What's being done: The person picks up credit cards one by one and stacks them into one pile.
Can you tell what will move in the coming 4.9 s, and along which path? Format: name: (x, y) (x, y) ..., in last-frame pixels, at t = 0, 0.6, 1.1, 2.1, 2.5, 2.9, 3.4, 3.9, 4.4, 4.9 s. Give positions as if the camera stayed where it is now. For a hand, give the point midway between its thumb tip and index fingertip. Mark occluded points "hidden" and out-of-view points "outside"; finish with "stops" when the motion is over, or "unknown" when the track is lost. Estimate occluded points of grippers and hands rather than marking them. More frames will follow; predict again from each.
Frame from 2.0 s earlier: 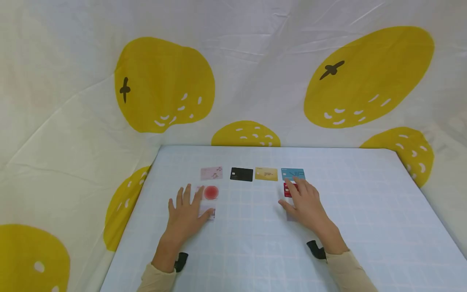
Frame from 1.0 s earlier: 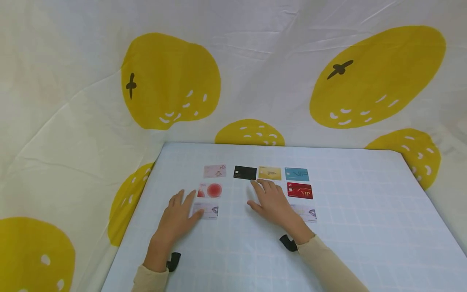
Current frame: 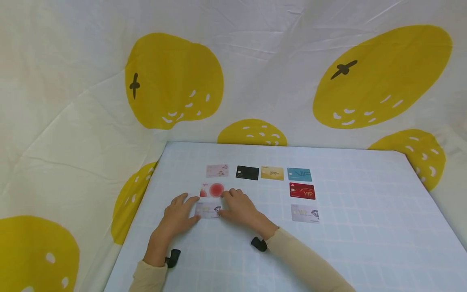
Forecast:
lavender VIP card: (208, 210) (208, 210) (208, 210) (209, 210) (216, 208) (225, 204) (238, 200) (248, 196) (254, 193) (256, 194)
left hand: (196, 210) (196, 211) (196, 210) (199, 207) (204, 205) (214, 202) (226, 198) (237, 193) (242, 190) (246, 191)
right hand: (219, 207) (218, 212) (218, 212) (220, 207) (226, 203) (236, 199) (248, 196) (258, 191) (264, 189) (266, 190)

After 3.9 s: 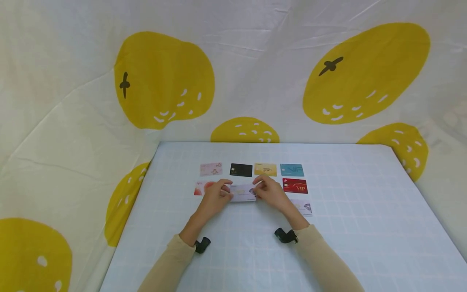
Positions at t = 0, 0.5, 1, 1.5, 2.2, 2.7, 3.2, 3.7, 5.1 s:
lavender VIP card: (242, 193) (248, 190) (250, 191) stops
left hand: (232, 191) (236, 187) (240, 188) (241, 190) (241, 190) (241, 189) (242, 189) (240, 191) (194, 187)
right hand: (252, 188) (258, 186) (260, 186) (261, 187) (261, 187) (262, 188) (261, 188) (261, 187) (225, 181)

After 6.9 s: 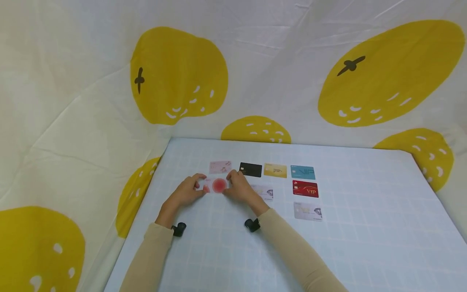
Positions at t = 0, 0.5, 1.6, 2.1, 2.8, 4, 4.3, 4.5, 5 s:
white card with red circles: (215, 186) (215, 185) (215, 185) (216, 184) (226, 185) (255, 187) (259, 189) stops
left hand: (203, 185) (204, 185) (203, 185) (204, 184) (214, 184) (245, 187) (248, 189) stops
right hand: (224, 186) (224, 185) (224, 185) (224, 184) (236, 183) (266, 187) (270, 188) stops

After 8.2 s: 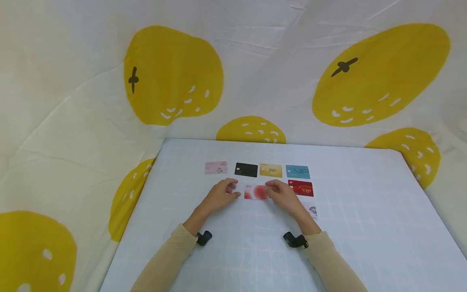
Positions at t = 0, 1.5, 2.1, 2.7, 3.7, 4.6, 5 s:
left hand: (238, 189) (202, 166) (203, 167) (204, 168) (204, 167) (207, 167) (211, 171)
right hand: (264, 188) (225, 164) (224, 166) (224, 166) (225, 166) (228, 166) (234, 169)

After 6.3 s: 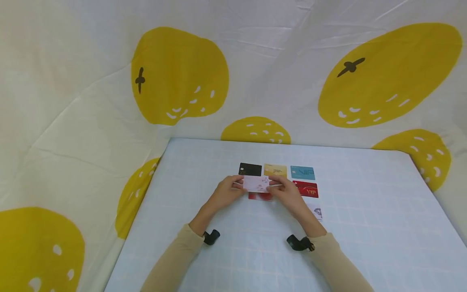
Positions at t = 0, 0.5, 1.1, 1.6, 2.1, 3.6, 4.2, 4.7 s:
pink patterned card: (256, 184) (261, 188) (261, 191) stops
left hand: (244, 185) (250, 189) (250, 191) (250, 194) (250, 195) (250, 196) (249, 193) (245, 177)

